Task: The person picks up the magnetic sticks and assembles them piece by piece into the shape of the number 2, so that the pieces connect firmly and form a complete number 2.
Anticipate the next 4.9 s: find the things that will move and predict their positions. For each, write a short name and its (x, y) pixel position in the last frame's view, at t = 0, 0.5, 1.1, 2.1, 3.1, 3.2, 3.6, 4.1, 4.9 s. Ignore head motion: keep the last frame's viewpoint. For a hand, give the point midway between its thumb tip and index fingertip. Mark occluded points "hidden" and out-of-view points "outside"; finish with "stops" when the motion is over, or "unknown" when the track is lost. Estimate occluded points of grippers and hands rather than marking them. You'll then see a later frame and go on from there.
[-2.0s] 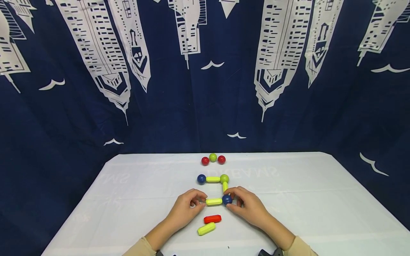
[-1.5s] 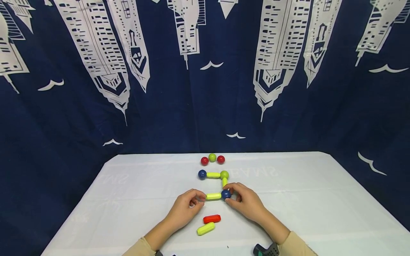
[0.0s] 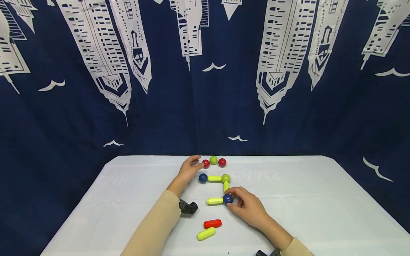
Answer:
red magnetic ball: (206, 164) (206, 164) (204, 164) (194, 176) (200, 203) stops
left hand: (207, 160) (211, 162) (210, 164) (199, 176) (206, 202) stops

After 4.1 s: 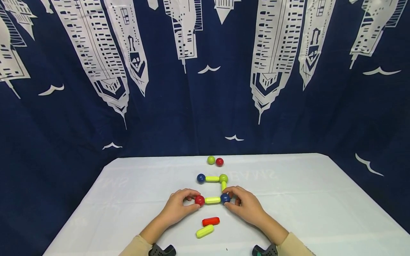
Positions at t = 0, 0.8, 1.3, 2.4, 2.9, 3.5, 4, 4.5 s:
red magnetic stick: (211, 221) (211, 221) (211, 221) (211, 221) (211, 221) (207, 220) (201, 218) (201, 216)
left hand: (205, 200) (205, 200) (204, 199) (208, 214) (211, 219) (208, 220) (204, 218) (206, 217)

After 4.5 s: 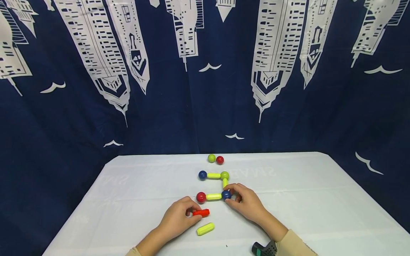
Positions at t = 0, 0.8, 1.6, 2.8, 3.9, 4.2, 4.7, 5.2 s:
red magnetic stick: (201, 213) (196, 207) (200, 209) (203, 210) stops

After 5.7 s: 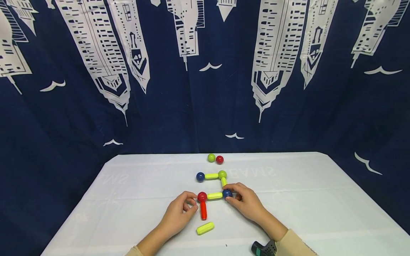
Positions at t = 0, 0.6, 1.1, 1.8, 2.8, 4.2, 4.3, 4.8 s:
red magnetic ball: (220, 160) (220, 160) (220, 160) (220, 160) (219, 160) (214, 188) (212, 193) (209, 209)
left hand: (202, 202) (205, 193) (207, 194) (207, 190) stops
right hand: (229, 194) (228, 193) (228, 192) (233, 163) (224, 159) (218, 188) (216, 193) (212, 210)

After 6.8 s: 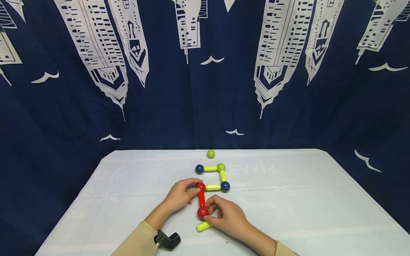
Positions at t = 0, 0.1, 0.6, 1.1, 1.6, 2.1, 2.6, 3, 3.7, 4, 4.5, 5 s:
yellow-green magnetic stick: (205, 225) (205, 225) (205, 225) (205, 225) (206, 225) (218, 214) stops
right hand: (209, 213) (209, 213) (209, 214) (214, 223) (215, 223) (227, 214) (226, 212) (226, 212) (226, 206) (227, 204) (231, 168) (224, 152)

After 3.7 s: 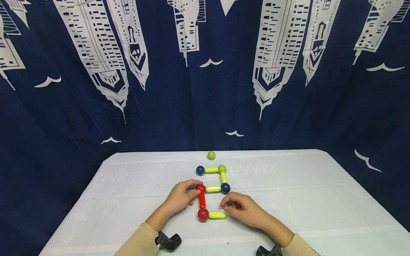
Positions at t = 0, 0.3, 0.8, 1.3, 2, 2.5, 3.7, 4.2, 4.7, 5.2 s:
green magnetic ball: (211, 155) (211, 155) (211, 155) (211, 155) (211, 155) (217, 157) (230, 185) (233, 211) (231, 215) (231, 215)
left hand: (206, 188) (206, 188) (206, 188) (206, 187) (206, 188) (206, 188) (206, 188) (205, 189) (199, 193) (209, 212)
right hand: (227, 207) (227, 205) (231, 169) (224, 153) (215, 155) (218, 157) (231, 183) (234, 210) (232, 213) (231, 213)

